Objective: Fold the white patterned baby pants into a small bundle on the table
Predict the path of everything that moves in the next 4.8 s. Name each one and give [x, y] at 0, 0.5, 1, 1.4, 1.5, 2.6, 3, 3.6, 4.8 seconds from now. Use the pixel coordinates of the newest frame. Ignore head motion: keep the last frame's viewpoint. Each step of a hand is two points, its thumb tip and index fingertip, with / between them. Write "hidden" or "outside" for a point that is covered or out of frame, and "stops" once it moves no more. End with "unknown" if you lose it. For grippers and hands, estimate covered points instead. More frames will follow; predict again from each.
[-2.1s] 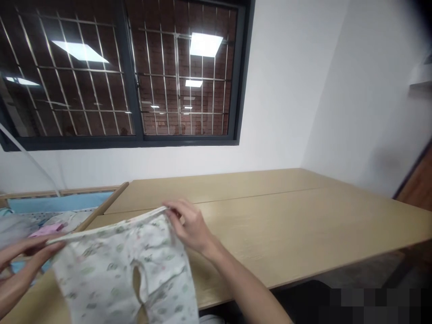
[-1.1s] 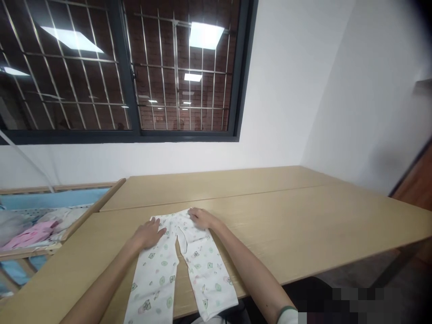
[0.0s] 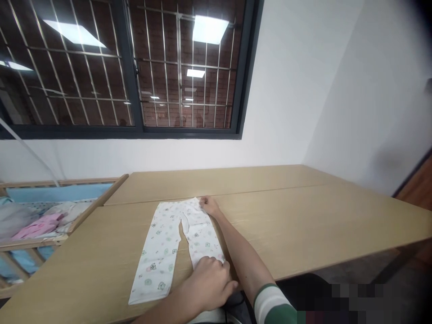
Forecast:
white patterned baby pants: [177, 240] [176, 241] [175, 240] [173, 242] [170, 242] [160, 246] [157, 239] [158, 247] [177, 243]
left hand: [237, 282]/[226, 278] [232, 273]/[222, 267] [225, 270]/[221, 272] [213, 258]/[213, 274] [206, 258]/[206, 278] unknown
right hand: [201, 202]/[201, 200] [200, 203]/[201, 201] [201, 206]/[200, 200] [193, 196]/[194, 192] [188, 194]/[190, 191] [153, 210]/[155, 207] [130, 277]/[120, 255] [142, 257]/[136, 241] [173, 212]/[172, 201]

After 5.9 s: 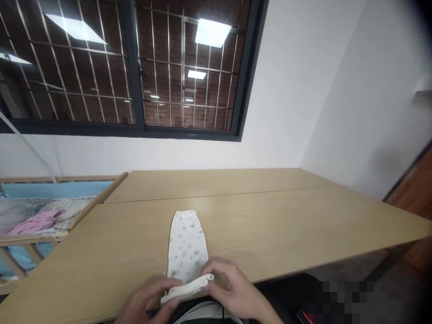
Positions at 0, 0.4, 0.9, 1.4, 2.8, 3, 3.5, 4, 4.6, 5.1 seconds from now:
white patterned baby pants: [187, 254] [189, 234] [189, 233] [187, 229] [190, 231] [192, 229] [187, 219] [184, 218] [185, 216] [185, 214]
right hand: [205, 283]/[201, 282] [198, 213]/[199, 206] [194, 209]/[195, 203] [170, 264]/[158, 254] [191, 207]/[188, 208] [194, 222]/[190, 219] [194, 217]/[193, 220] [192, 213]/[194, 213] [195, 210]/[196, 203] [195, 207]/[194, 205]

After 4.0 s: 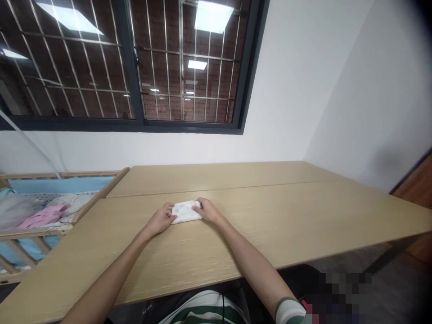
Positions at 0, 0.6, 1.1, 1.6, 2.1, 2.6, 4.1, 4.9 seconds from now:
left hand: [176, 214]/[175, 206] [175, 213]/[178, 209] [174, 212]/[176, 208] [174, 211]/[174, 208] [189, 216]/[183, 203] [187, 216]/[177, 202] [178, 216]/[177, 214] [198, 236]/[200, 220]
right hand: [193, 207]/[196, 206] [196, 203]/[197, 197] [196, 201]/[195, 199] [198, 199]/[198, 194] [183, 213]/[181, 203] [190, 208]/[193, 197] [196, 203]/[200, 197] [176, 226]/[169, 211]

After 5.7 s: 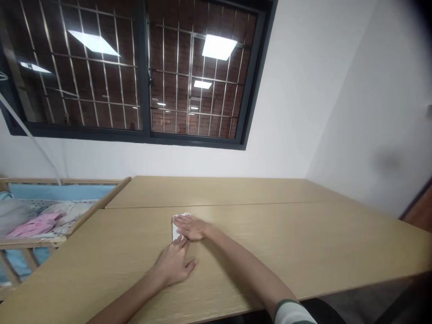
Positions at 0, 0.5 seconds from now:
right hand: [177, 232]/[171, 224] [180, 218]/[178, 210]

